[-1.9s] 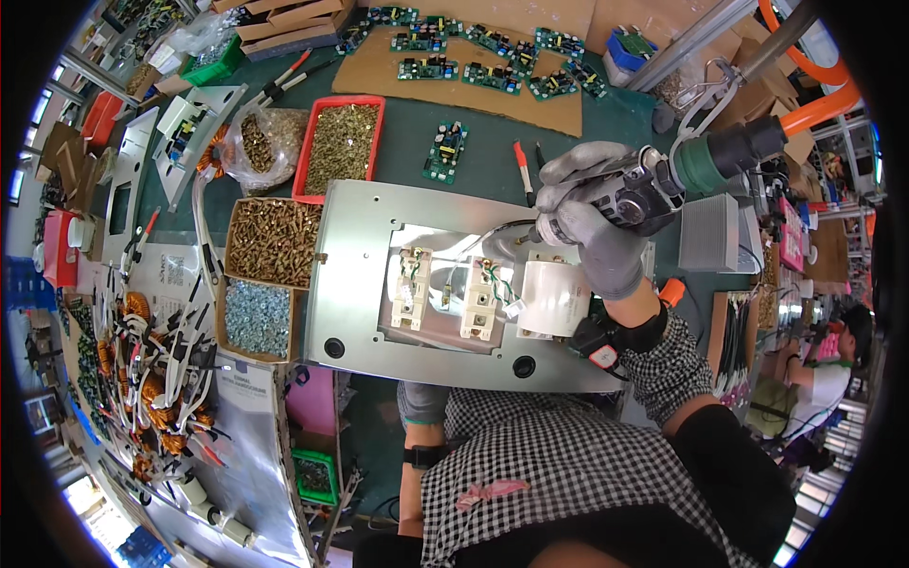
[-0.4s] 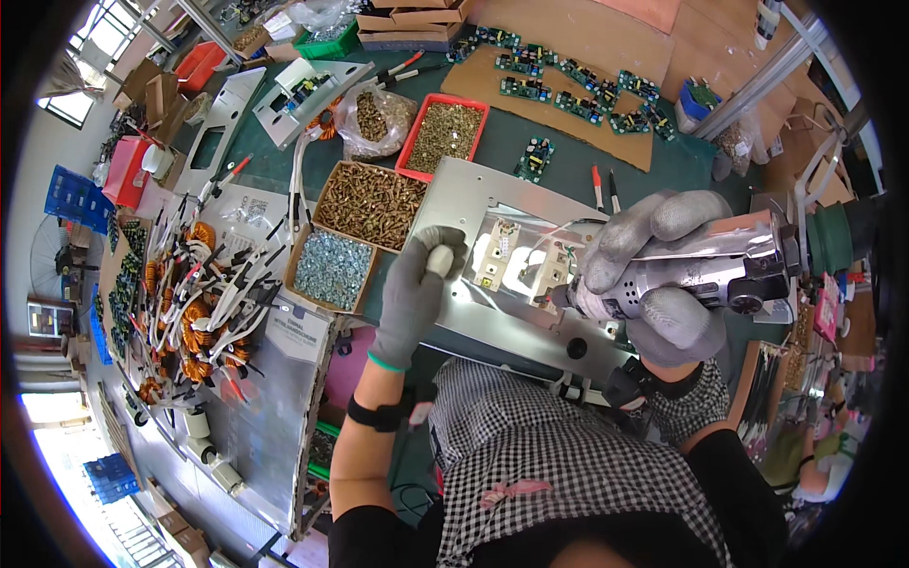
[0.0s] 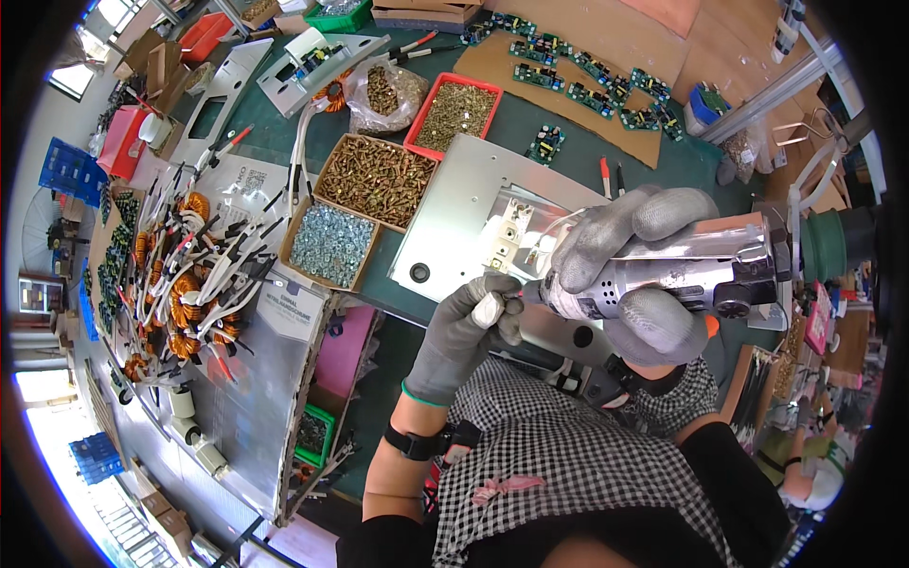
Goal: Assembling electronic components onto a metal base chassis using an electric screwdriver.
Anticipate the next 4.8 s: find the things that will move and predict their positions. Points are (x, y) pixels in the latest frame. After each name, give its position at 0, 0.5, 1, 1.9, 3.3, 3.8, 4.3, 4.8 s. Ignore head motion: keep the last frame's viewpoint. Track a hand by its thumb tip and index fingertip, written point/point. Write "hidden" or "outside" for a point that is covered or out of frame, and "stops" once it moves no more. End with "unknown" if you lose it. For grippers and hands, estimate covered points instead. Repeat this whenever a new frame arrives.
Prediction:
power screwdriver with orange hose: (696, 270) (649, 263) (579, 222) (533, 238) (683, 226) (666, 214) (681, 228) (682, 236)
metal chassis with white modules, capacitor and circuit board: (523, 244) (523, 244) (510, 254) (513, 241) (548, 246) stops
left hand: (489, 302)/(509, 283) (475, 330)/(503, 342) (485, 304)/(482, 279) (494, 309)/(491, 285) (352, 280)/(356, 265) (384, 80)/(391, 65) (325, 72)/(327, 64) (373, 107)/(359, 87)
right hand: (624, 311)/(656, 209) (585, 297)/(608, 216) (496, 259)/(506, 197) (456, 265)/(460, 240) (611, 276)/(629, 168) (574, 236)/(612, 179) (590, 238)/(631, 188) (591, 256)/(628, 197)

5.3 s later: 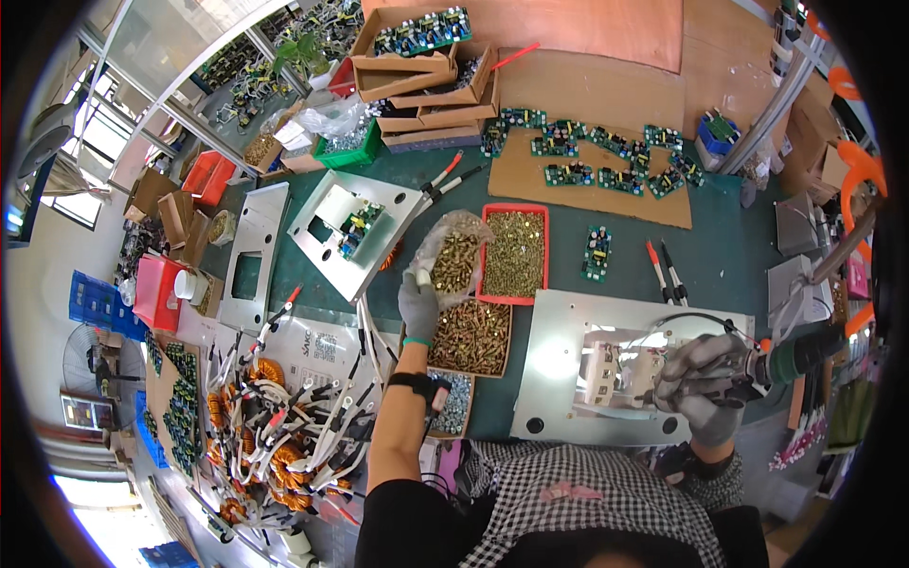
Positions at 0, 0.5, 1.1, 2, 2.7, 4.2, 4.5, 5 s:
power screwdriver with orange hose: (731, 378) (736, 365) (731, 368) (730, 363) (720, 347) (724, 356) stops
left hand: (418, 272)/(412, 262) (410, 260)/(394, 250) (466, 284)/(464, 270) (462, 214)/(456, 220) (464, 275)/(458, 266) (495, 284)/(498, 281) (502, 291)/(499, 291) (494, 277)/(496, 276)
right hand: (679, 407)/(698, 353) (675, 392)/(698, 344) (673, 397)/(694, 346) (674, 390)/(693, 337) (666, 380)/(682, 326) (671, 383)/(689, 332) (666, 379)/(683, 330) (671, 381)/(689, 335)

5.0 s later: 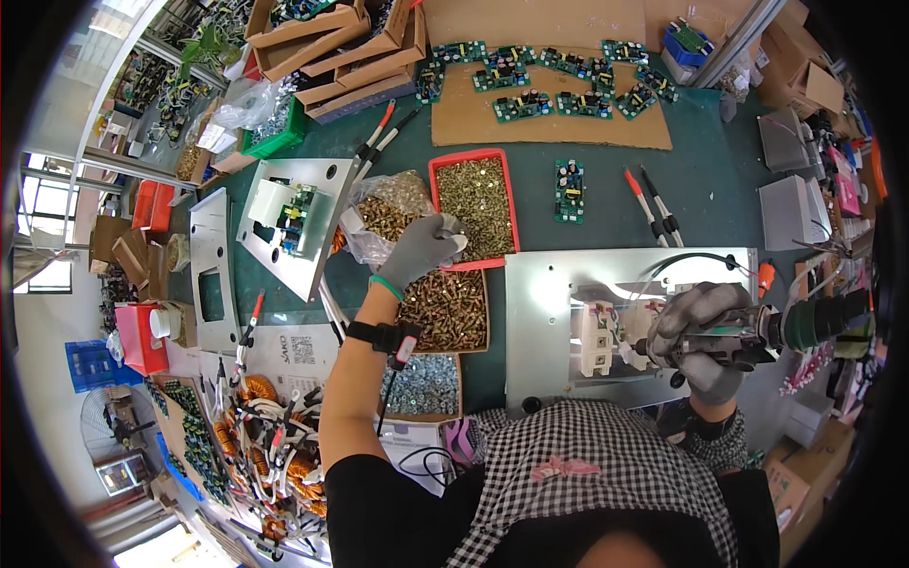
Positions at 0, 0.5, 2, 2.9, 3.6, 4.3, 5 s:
power screwdriver with orange hose: (741, 332) (740, 334) (754, 410) (655, 273) (759, 420) (796, 419) (775, 376)
left hand: (456, 240)/(459, 237) (467, 244)/(470, 241) (530, 310)/(532, 325) (480, 258)/(482, 251) (546, 337)/(567, 337) (639, 419)/(647, 409) (619, 404)/(612, 426)
right hand: (679, 365)/(698, 311) (676, 366)/(695, 310) (691, 403)/(741, 343) (593, 282)/(608, 242) (695, 428)/(737, 356) (735, 431)/(774, 399) (716, 374)/(744, 350)

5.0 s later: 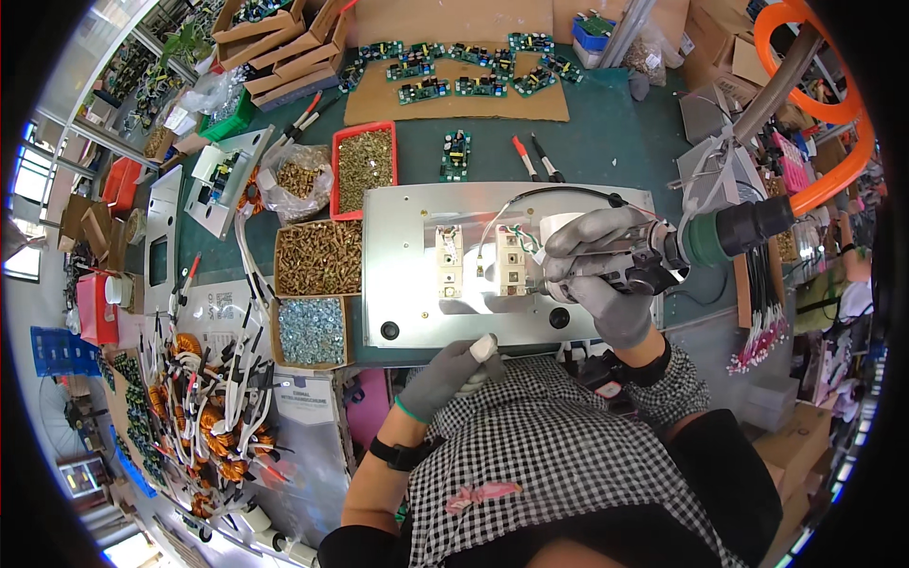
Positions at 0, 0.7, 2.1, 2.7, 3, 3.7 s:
power screwdriver with orange hose: (646, 260) (626, 285) (738, 198) (566, 95) (566, 95) hidden
metal chassis with white modules, capacitor and circuit board: (511, 264) (511, 264) (511, 264) (502, 264) (508, 271) outside
left hand: (488, 338)/(490, 370) (363, 323)/(381, 362) (271, 271)/(277, 255) (517, 326)/(519, 305) (523, 328)/(512, 300) outside
right hand: (569, 272)/(586, 229) (563, 310)/(570, 276) (677, 209)/(690, 171) (558, 190)/(562, 179) (572, 189)/(564, 189) outside

